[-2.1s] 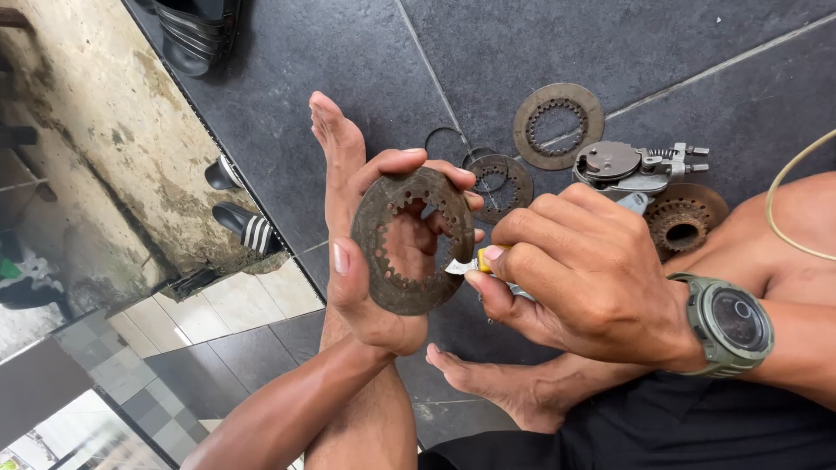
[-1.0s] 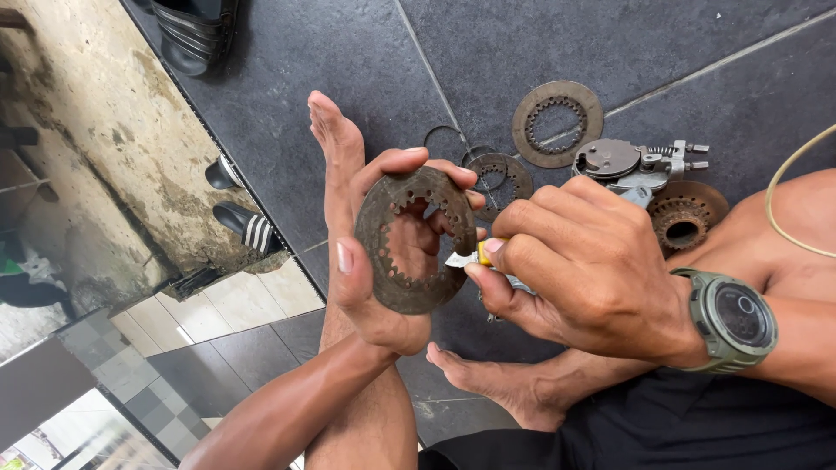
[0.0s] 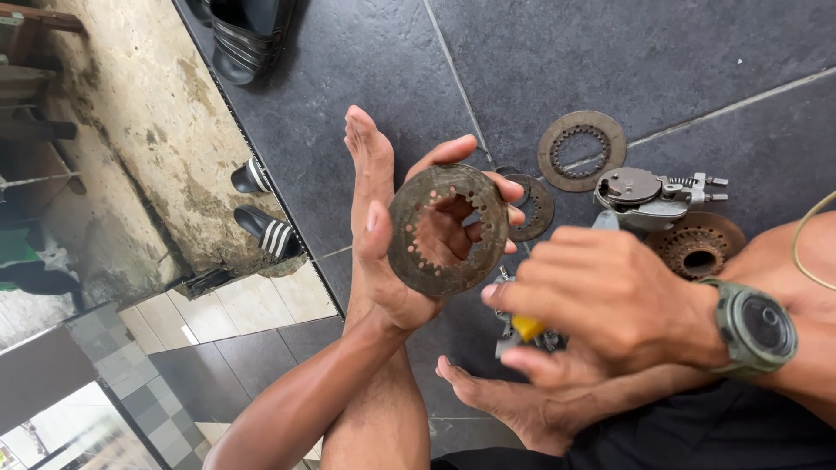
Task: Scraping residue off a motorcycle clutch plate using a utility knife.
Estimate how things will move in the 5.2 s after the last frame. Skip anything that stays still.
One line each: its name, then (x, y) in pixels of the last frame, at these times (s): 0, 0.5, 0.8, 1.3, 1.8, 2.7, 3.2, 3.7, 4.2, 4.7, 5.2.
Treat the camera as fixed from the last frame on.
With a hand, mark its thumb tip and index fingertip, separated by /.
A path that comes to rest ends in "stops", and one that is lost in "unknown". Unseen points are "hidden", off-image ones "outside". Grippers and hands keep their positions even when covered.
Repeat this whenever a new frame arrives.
dark toothed clutch plate: (447, 230) (453, 246) (463, 263) (467, 270) (458, 233) (478, 259) (473, 261) (479, 269) (479, 272) (432, 258) (443, 252)
yellow utility knife: (528, 326) (620, 182) (598, 210) (584, 227) (576, 204) (584, 200) (586, 201) (577, 205) (606, 180) (586, 195) (563, 206)
left hand: (379, 206)/(464, 139) (376, 204)/(473, 148) (392, 219)/(487, 165) (406, 223)/(512, 191) (382, 188)/(348, 116) (417, 210)/(513, 174) (394, 211)/(514, 176) (400, 197)/(533, 202) (402, 208)/(535, 203) (335, 210)/(484, 182) (350, 209)/(488, 179)
right hand: (495, 353)/(495, 302) (565, 205)/(588, 174) (549, 224)/(579, 215) (533, 234)/(565, 232) (542, 239)/(542, 188) (527, 228)/(540, 196) (571, 218)/(572, 169) (539, 241)/(528, 218) (567, 207)/(593, 158) (559, 229)/(562, 184) (538, 237)/(548, 220)

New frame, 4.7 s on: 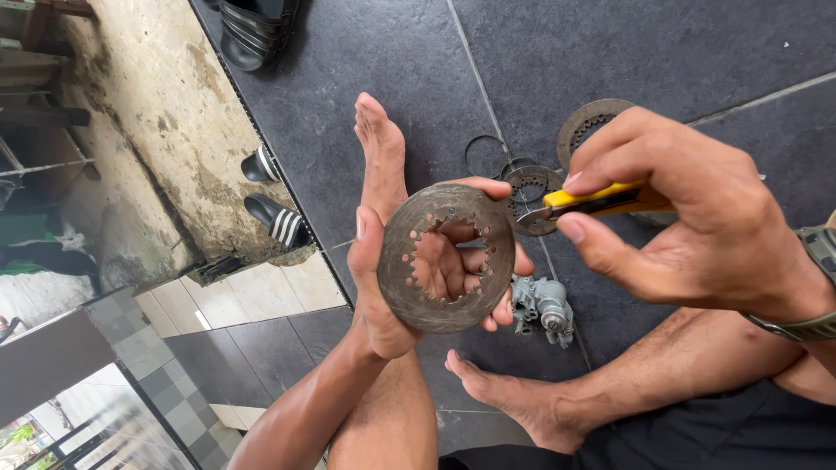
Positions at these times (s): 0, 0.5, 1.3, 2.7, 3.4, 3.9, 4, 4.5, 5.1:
dark toothed clutch plate: (445, 258) (457, 253) (447, 252) (435, 254) (427, 259) (421, 257) (421, 256) (420, 255) (433, 259)
yellow utility knife: (607, 198) (582, 209) (567, 250) (569, 249) (571, 247) (568, 245) (567, 246) (560, 258) (579, 238)
left hand: (349, 207)/(500, 183) (364, 206)/(505, 180) (362, 204)/(490, 175) (353, 203)/(481, 178) (348, 213)/(378, 110) (339, 210)/(380, 112) (339, 205)/(379, 111) (341, 202)/(383, 113) (356, 205)/(488, 191)
right hand: (577, 233)/(582, 187) (554, 240)/(566, 223) (529, 277)/(544, 266) (533, 267)/(555, 267) (537, 262)/(553, 259) (538, 256)/(553, 254) (536, 262)/(551, 257) (529, 269)/(540, 268) (538, 253)/(557, 252)

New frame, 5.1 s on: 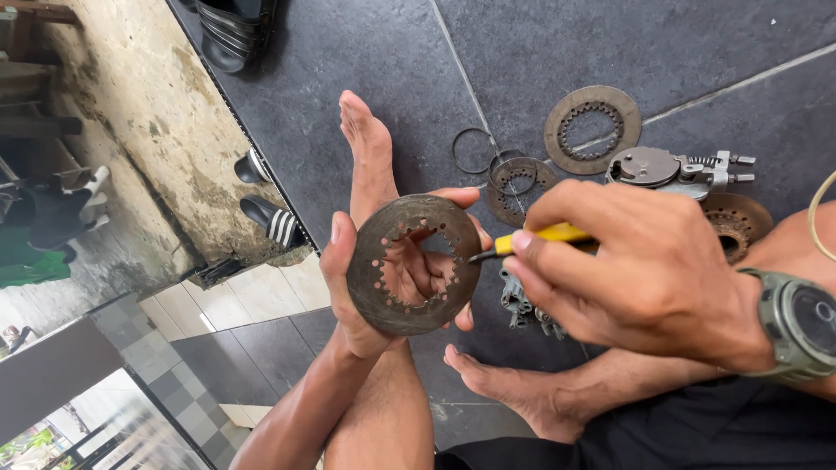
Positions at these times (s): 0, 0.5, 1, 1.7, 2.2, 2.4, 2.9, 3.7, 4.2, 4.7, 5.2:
dark toothed clutch plate: (414, 265) (430, 263) (430, 263) (456, 271) (489, 292) (489, 287) (487, 285) (492, 280) (491, 274) stops
yellow utility knife: (558, 235) (554, 241) (552, 249) (567, 229) (538, 238) (537, 243) (532, 247) (530, 252) (536, 240) (541, 235) (545, 231)
left hand: (330, 219)/(466, 191) (347, 220)/(475, 189) (349, 220)/(477, 188) (394, 218)/(358, 116) (460, 212)/(530, 284) (459, 208)/(532, 277) (457, 207)/(526, 287) (460, 204)/(516, 285) (460, 198)/(525, 273) (454, 191)/(525, 268) (457, 191)/(525, 275)
right hand: (518, 252)/(537, 251) (515, 264)/(534, 259) (515, 276)/(526, 264) (552, 264)/(565, 240) (528, 262)/(512, 249) (524, 267)/(514, 253) (523, 271)/(503, 256) (523, 273)/(505, 260) (521, 258)/(508, 244) (529, 251)/(512, 240) (531, 250)/(510, 238)

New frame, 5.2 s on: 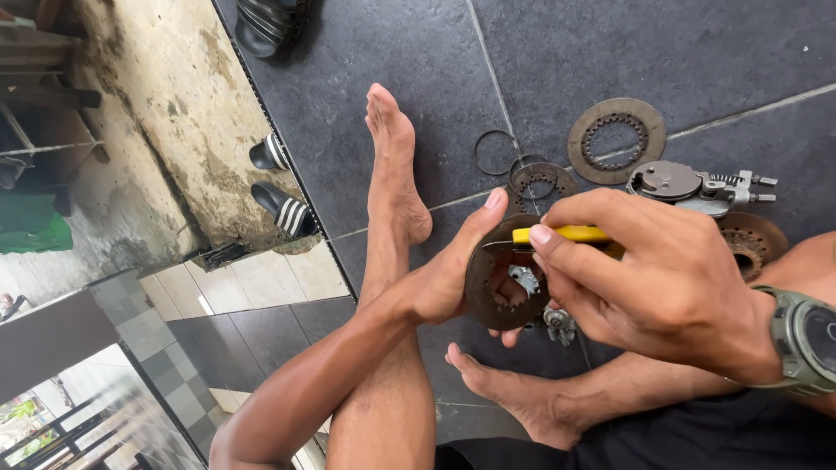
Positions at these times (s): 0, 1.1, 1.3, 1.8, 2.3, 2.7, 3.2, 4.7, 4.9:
dark toothed clutch plate: (512, 272) (508, 315) (514, 330) (539, 383) (540, 432) (481, 456) outside outside outside
yellow utility knife: (575, 235) (573, 304) (568, 330) (570, 406) outside outside outside outside outside
left hand: (487, 188)/(545, 279) (470, 237)/(564, 286) (471, 262)/(565, 306) (473, 350)/(550, 307) (448, 400)/(572, 345) (381, 422)/(501, 366) (398, 442)/(504, 409) outside outside
right hand: (557, 253)/(540, 239) (545, 325)/(533, 320) (541, 344)/(528, 343) (554, 422)/(531, 418) outside outside/(593, 460) outside outside outside

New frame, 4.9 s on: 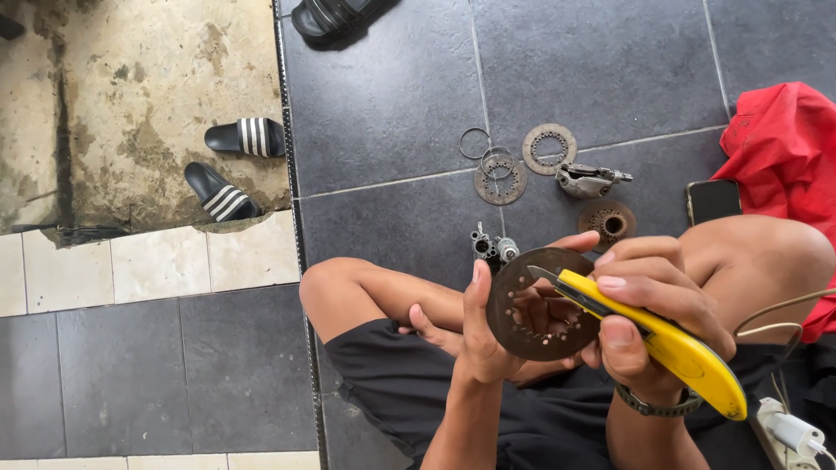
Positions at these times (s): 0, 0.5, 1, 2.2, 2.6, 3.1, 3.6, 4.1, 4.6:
yellow utility knife: (649, 333) (652, 339) (647, 343) (648, 345) (638, 340) (628, 337) (621, 336) stops
left hand: (477, 259)/(587, 235) (479, 261)/(588, 241) (476, 262)/(583, 240) (483, 272)/(562, 230) (485, 271)/(562, 227) (487, 269)/(562, 224) (481, 272)/(558, 227) (510, 308)/(511, 245) (480, 271)/(561, 228)
right hand: (609, 319)/(615, 288) (590, 315)/(593, 282) (581, 316)/(583, 287) (563, 308)/(589, 278) (558, 299)/(575, 278) (551, 293)/(577, 280) (551, 296)/(576, 283) (559, 296)/(594, 284) (555, 299)/(587, 290)

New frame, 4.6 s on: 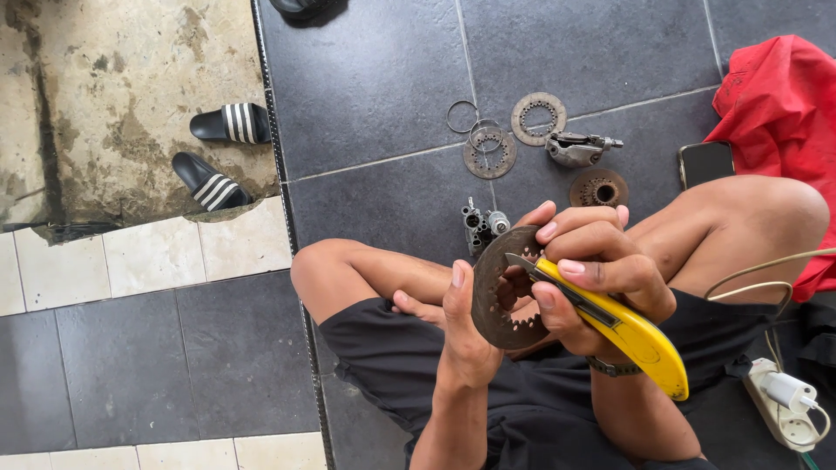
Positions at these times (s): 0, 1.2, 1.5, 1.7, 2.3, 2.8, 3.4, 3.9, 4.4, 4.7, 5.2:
left hand: (463, 264)/(546, 213) (452, 272)/(528, 260) (456, 266)/(544, 216) (454, 266)/(537, 226) (455, 267)/(533, 248) (456, 262)/(543, 215) (453, 265)/(533, 245) (457, 260)/(542, 212) (464, 249)/(540, 206) (458, 245)/(545, 208) (453, 243)/(545, 208)
right hand: (542, 289)/(573, 279) (537, 293)/(570, 284) (533, 291)/(568, 285) (535, 286)/(571, 280) (534, 286)/(572, 277) (534, 286)/(568, 277) (527, 285)/(564, 276) (527, 290)/(559, 281) (528, 296)/(557, 281) (529, 283)/(563, 270) (523, 289)/(554, 279)

